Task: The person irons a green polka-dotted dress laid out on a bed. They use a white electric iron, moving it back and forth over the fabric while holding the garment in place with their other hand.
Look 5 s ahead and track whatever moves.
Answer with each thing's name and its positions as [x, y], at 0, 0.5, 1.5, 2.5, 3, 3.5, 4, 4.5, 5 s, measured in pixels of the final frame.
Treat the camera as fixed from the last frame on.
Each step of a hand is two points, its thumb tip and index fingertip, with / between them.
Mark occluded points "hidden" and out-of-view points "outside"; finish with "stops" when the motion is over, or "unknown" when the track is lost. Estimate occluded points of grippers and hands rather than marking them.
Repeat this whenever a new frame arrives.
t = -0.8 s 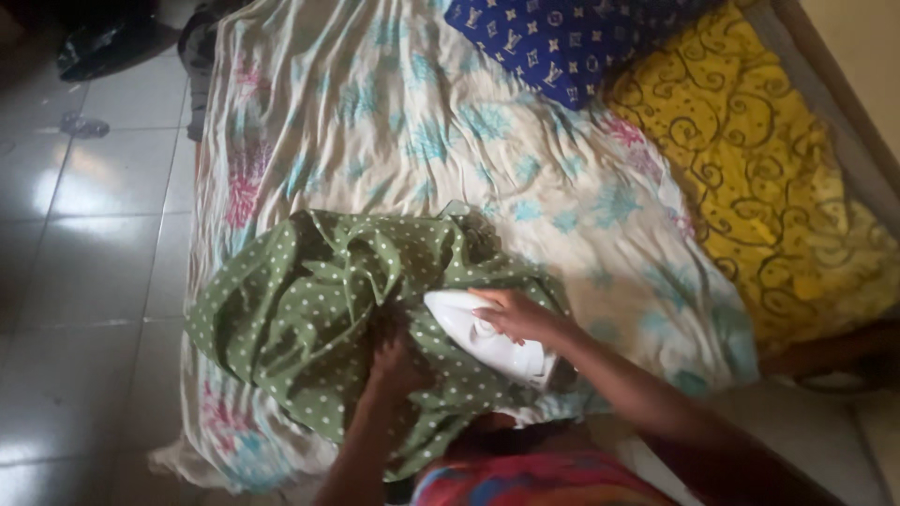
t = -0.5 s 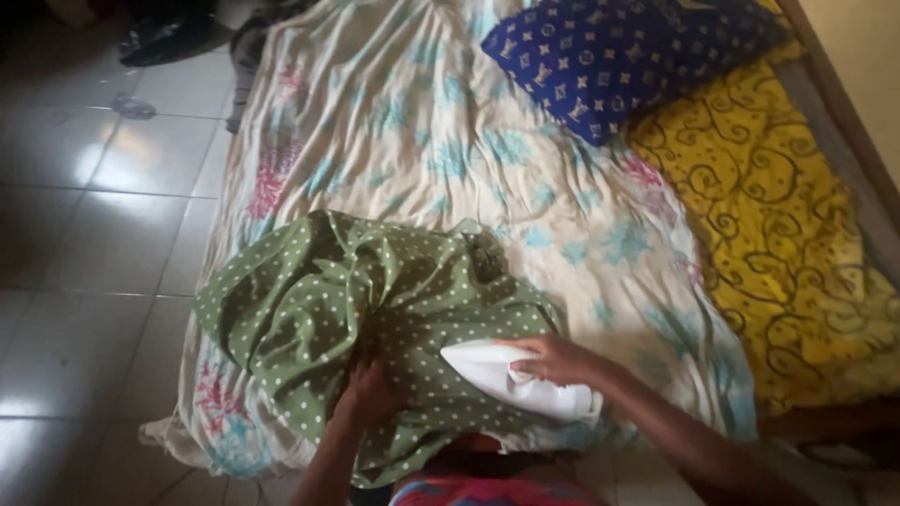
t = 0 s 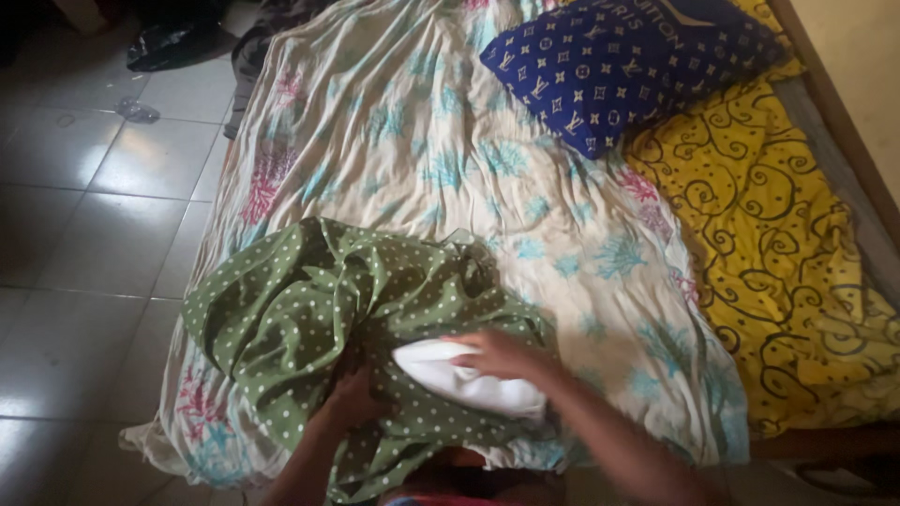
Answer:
white electric iron: [471, 377] [467, 383] [503, 367] [478, 375] [455, 385] [378, 390] [470, 359] [365, 405] [489, 366]
green polka-dotted dress: [359, 335] [356, 336] [335, 327] [344, 330] stops
left hand: [391, 415]/[366, 349] [391, 416]/[363, 349] [390, 382]/[364, 345] [371, 394]/[360, 372] [348, 390]/[325, 333] [321, 355]/[309, 340] [317, 353]/[312, 337] [315, 344]/[316, 336] [335, 366]/[317, 347]
right hand: [455, 365]/[444, 339] [452, 370]/[444, 344] [495, 340]/[496, 318] [461, 363]/[465, 344] [439, 380]/[456, 370] [358, 404]/[364, 384] [452, 348]/[470, 341] [337, 431]/[337, 413] [475, 356]/[485, 354]

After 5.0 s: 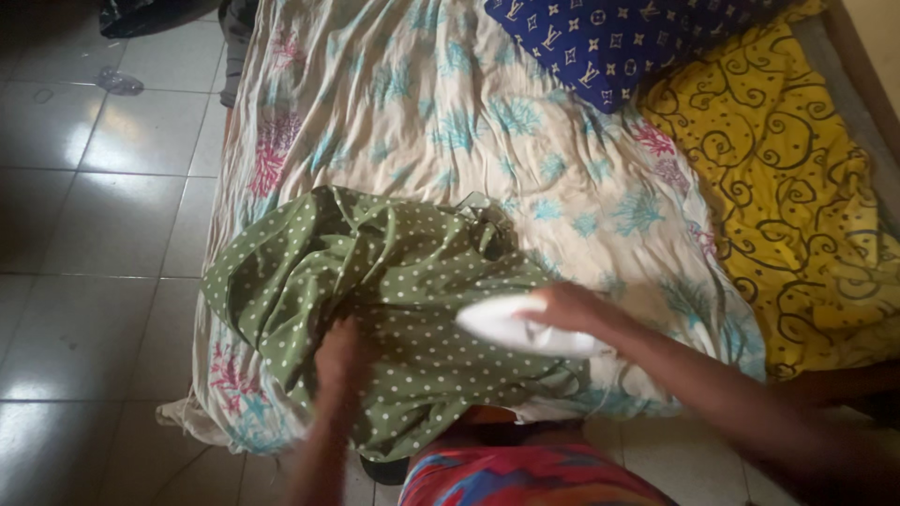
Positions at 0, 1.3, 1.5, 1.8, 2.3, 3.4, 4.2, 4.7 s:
white electric iron: [532, 326] [514, 354] [490, 339] [541, 326] [546, 339] [561, 319] [556, 287] [538, 305]
left hand: [376, 337]/[355, 320] [456, 356]/[431, 313] [456, 356]/[424, 311] [447, 359]/[412, 314] [431, 363]/[403, 305] [459, 330]/[458, 307] [463, 322]/[453, 297] [460, 337]/[458, 305]
right hand: [519, 318]/[525, 315] [507, 340]/[496, 316] [470, 314]/[467, 286] [533, 313]/[522, 288] [534, 328]/[522, 303] [550, 287]/[564, 299] [553, 247]/[548, 245] [531, 263]/[538, 254]

